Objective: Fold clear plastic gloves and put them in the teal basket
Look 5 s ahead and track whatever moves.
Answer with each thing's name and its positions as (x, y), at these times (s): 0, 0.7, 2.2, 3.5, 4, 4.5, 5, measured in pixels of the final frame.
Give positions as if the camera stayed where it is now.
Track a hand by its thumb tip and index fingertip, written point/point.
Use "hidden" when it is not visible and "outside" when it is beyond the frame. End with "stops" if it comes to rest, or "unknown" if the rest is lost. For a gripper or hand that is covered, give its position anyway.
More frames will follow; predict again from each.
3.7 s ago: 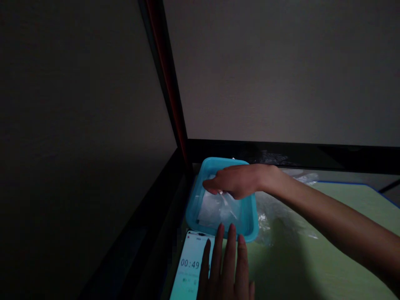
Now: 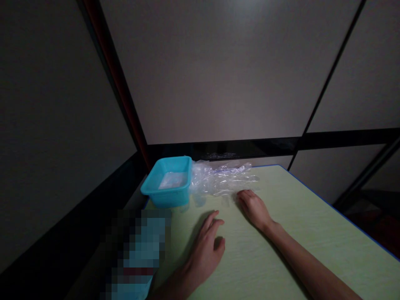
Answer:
clear plastic glove: (226, 179) (232, 184) (235, 183) (242, 231) (246, 254) (247, 258) (250, 265)
left hand: (216, 240)/(225, 226) (220, 242)/(229, 232) (247, 213)/(242, 199) (217, 257)/(231, 252) (227, 247)/(237, 240) (234, 284)/(245, 244) outside/(268, 282)
right hand: (241, 199)/(237, 201) (249, 190)/(247, 194) (253, 193)/(246, 189) (260, 235)/(257, 228) (250, 215)/(252, 211) (264, 213)/(264, 205) (239, 251)/(221, 243)

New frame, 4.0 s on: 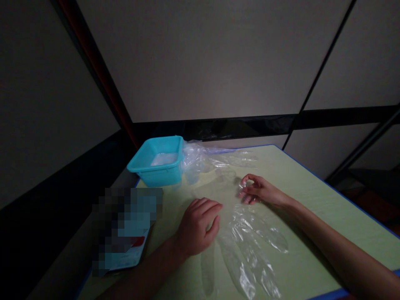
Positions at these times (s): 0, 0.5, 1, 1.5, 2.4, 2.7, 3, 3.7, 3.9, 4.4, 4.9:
clear plastic glove: (236, 223) (237, 227) (238, 232) (237, 225) (237, 234) (235, 232) (238, 227) (245, 230) (246, 229) (245, 225) (241, 224)
left hand: (217, 217)/(226, 210) (224, 249)/(235, 215) (254, 285)/(255, 245) (253, 292)/(258, 243) (218, 221)/(219, 205) (214, 215)/(217, 199) (209, 212)/(208, 195) (220, 218)/(215, 195) (220, 217)/(215, 196) (218, 218)/(214, 197) (218, 221)/(211, 193)
right hand: (240, 188)/(243, 186) (255, 187)/(256, 180) (228, 219)/(211, 214) (220, 220)/(205, 199) (247, 210)/(250, 187) (216, 226)/(207, 194) (222, 218)/(220, 188) (216, 230)/(213, 195) (224, 223)/(219, 192) (249, 196)/(244, 177) (247, 199)/(247, 176)

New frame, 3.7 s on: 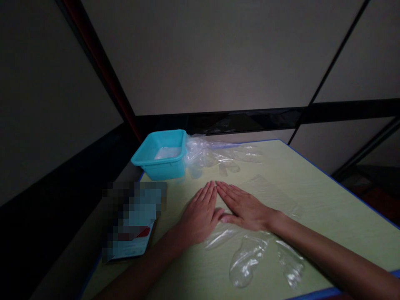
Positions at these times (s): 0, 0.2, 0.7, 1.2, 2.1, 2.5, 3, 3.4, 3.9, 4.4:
clear plastic glove: (249, 223) (249, 222) (248, 218) (244, 217) (234, 228) (234, 230) (228, 225) (229, 224) (225, 219) (224, 221)
left hand: (223, 211)/(218, 189) (223, 210)/(218, 190) (221, 211)/(218, 190) (221, 214)/(215, 187) (227, 253)/(224, 211) (217, 249)/(209, 218) (218, 248)/(209, 219) (219, 247)/(209, 218) (258, 289)/(248, 229) outside/(256, 284)
right hand: (220, 223)/(217, 189) (228, 216)/(223, 186) (253, 191)/(248, 172) (251, 194)/(251, 171) (231, 208)/(220, 187) (207, 222)/(199, 201) (233, 214)/(227, 192) (250, 205)/(246, 185) (242, 203)/(241, 185) (241, 202)/(241, 182)

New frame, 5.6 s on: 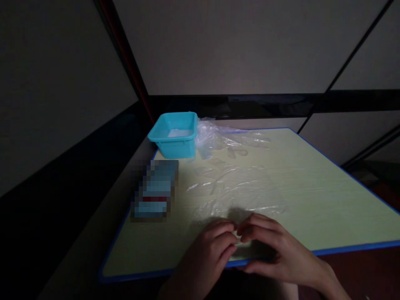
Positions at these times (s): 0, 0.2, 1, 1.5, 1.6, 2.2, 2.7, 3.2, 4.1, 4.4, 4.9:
clear plastic glove: (234, 193) (234, 193) (233, 194) (233, 193) (233, 193) (233, 194) (233, 194) (231, 196) (232, 197) (232, 205) (233, 216)
left hand: (233, 245)/(244, 247) (233, 244)/(240, 252) (234, 238)/(242, 243) (233, 238)/(240, 241) (233, 239)/(239, 241) (232, 249)/(241, 243) (248, 267)/(255, 257) (237, 265)/(248, 262) (238, 263)/(252, 264) (241, 270)/(258, 276) (214, 173)/(220, 169)
right hand: (244, 273)/(239, 248) (239, 257)/(238, 245) (240, 239)/(239, 244) (241, 235)/(243, 241) (241, 236)/(242, 242) (252, 248)/(248, 249) outside/(236, 232) (261, 297)/(244, 224) (285, 240)/(271, 215) (272, 274)/(253, 234) (256, 181)/(251, 175)

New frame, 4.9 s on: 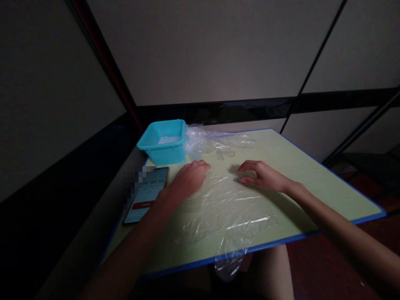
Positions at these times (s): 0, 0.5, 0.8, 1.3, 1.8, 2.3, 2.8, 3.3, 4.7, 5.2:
clear plastic glove: (223, 215) (222, 208) (222, 207) (223, 206) (223, 203) (223, 203) (224, 203) (220, 199) (221, 195) (221, 194)
left hand: (203, 176)/(209, 172) (199, 167)/(202, 168) (198, 168)/(201, 171) (200, 181)/(204, 183) (194, 171)/(199, 167) (200, 177)/(203, 179) (218, 187)/(223, 189) (230, 271)/(236, 254) (234, 235)/(237, 205) (235, 233)/(237, 203)
right hand: (241, 180)/(238, 175) (238, 176)/(242, 176) (239, 175)/(236, 171) (242, 173)/(240, 176) (240, 171)/(239, 169) (240, 171)/(239, 171) (241, 170)/(238, 167) (242, 171)/(238, 171) (241, 252)/(232, 202) (237, 251)/(233, 204)

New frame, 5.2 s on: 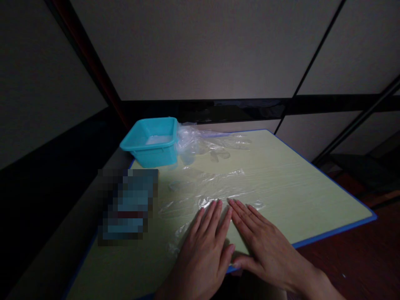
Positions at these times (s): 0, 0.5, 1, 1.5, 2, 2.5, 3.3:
left hand: (230, 244)/(233, 211) (232, 246)/(231, 213) (231, 246)/(231, 213) (227, 246)/(234, 214) (233, 254)/(242, 243) (226, 236)/(227, 210) (224, 238)/(222, 206)
right hand: (233, 264)/(228, 211) (240, 258)/(236, 208) (254, 242)/(252, 201) (253, 241)/(251, 201) (259, 237)/(257, 199) (250, 246)/(249, 202) (218, 251)/(216, 204)

